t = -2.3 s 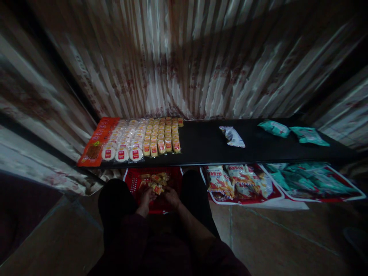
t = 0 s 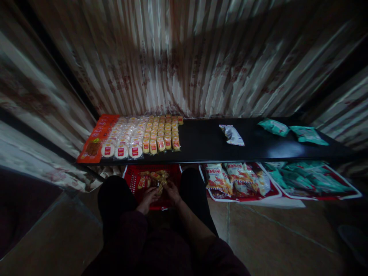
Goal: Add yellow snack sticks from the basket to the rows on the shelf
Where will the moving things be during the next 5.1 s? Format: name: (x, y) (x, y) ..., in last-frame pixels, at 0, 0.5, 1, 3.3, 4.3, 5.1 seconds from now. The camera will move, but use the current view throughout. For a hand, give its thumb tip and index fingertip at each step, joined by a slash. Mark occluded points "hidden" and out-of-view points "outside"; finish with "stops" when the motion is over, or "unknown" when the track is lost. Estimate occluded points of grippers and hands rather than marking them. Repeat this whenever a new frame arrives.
yellow wrapped snack stick: (160, 188) (158, 186) (156, 189) (161, 184) (166, 177) (174, 162)
left hand: (159, 188)/(158, 188) (156, 190)/(156, 188) (156, 194)/(156, 190) (158, 189)/(157, 187) (166, 180)/(163, 179) (169, 168)/(170, 164)
right hand: (162, 182)/(163, 181) (161, 184)/(162, 184) (157, 189)/(156, 187) (158, 189)/(157, 188) (168, 182)/(167, 176) (176, 167)/(175, 161)

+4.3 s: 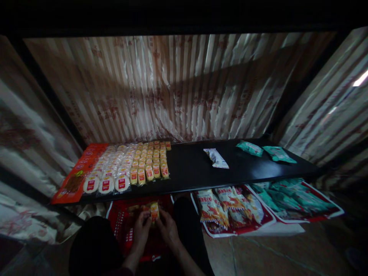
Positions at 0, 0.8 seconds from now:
yellow wrapped snack stick: (154, 212) (161, 192)
left hand: (154, 216)/(150, 215) (156, 200)/(158, 196)
right hand: (157, 218)/(156, 209) (164, 198)/(163, 191)

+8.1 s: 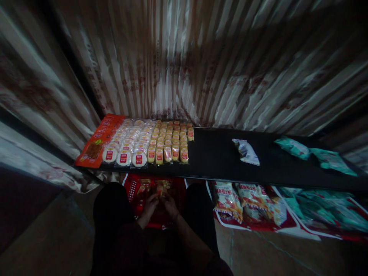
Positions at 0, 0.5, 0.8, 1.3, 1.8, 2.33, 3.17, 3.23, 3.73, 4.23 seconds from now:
yellow wrapped snack stick: (162, 192) (162, 198) (161, 203) (161, 204) (160, 202) (158, 202) (155, 206) (155, 206) (154, 205) (156, 199)
left hand: (159, 200)/(159, 195) (159, 214)/(162, 208) (158, 221)/(162, 210) (157, 222)/(162, 208) (160, 221)/(161, 207) (160, 216)/(159, 207) (154, 205)/(153, 202) (153, 206)/(153, 203) (151, 208)/(153, 205) (157, 207)/(155, 198)
right hand: (159, 196)/(160, 194) (161, 206)/(164, 201) (162, 212)/(165, 204) (162, 217)/(163, 206) (162, 210)/(162, 204) (162, 209)/(162, 203) (161, 208)/(160, 204) stops

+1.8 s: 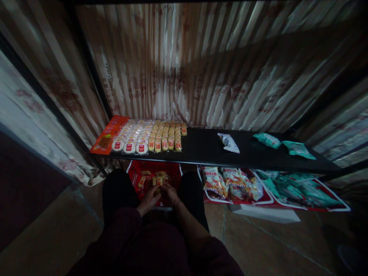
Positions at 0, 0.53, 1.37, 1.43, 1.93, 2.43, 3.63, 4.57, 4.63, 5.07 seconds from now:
yellow wrapped snack stick: (159, 182) (158, 182) (155, 185) (155, 185) (154, 184) (156, 180) (165, 175) (182, 162) (182, 161) (188, 153)
left hand: (159, 195)/(160, 186) (159, 192)/(159, 186) (154, 185)/(154, 185) (153, 186)/(154, 186) (151, 188)/(153, 187) (157, 187)/(155, 181) (165, 187)/(166, 179) (180, 169)/(180, 162) (181, 168)/(181, 161) (186, 158)/(186, 153)
right hand: (161, 186)/(161, 184) (160, 186)/(161, 184) (160, 184)/(159, 183) (160, 183)/(158, 183) (159, 183)/(158, 182) (159, 183)/(159, 181) (165, 179)/(166, 175) (183, 167)/(183, 164) (184, 165)/(183, 163) (190, 157)/(189, 156)

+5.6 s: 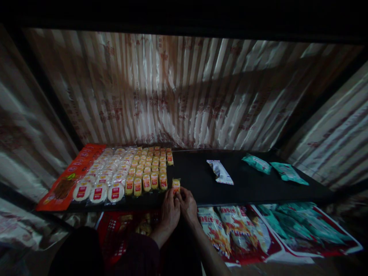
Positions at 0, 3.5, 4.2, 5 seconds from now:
yellow wrapped snack stick: (176, 186) (170, 163) stops
right hand: (179, 192)/(178, 189) (175, 165)/(174, 160) (179, 170)/(177, 165) (183, 192)/(181, 185)

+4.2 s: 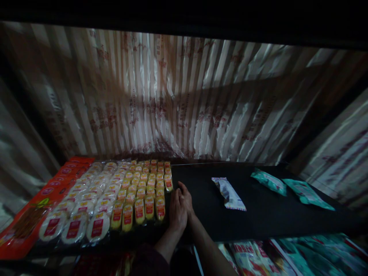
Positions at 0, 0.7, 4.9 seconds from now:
left hand: (190, 191)/(189, 184) (184, 243)/(182, 226) outside
right hand: (179, 191)/(177, 183) (184, 225)/(182, 213) outside

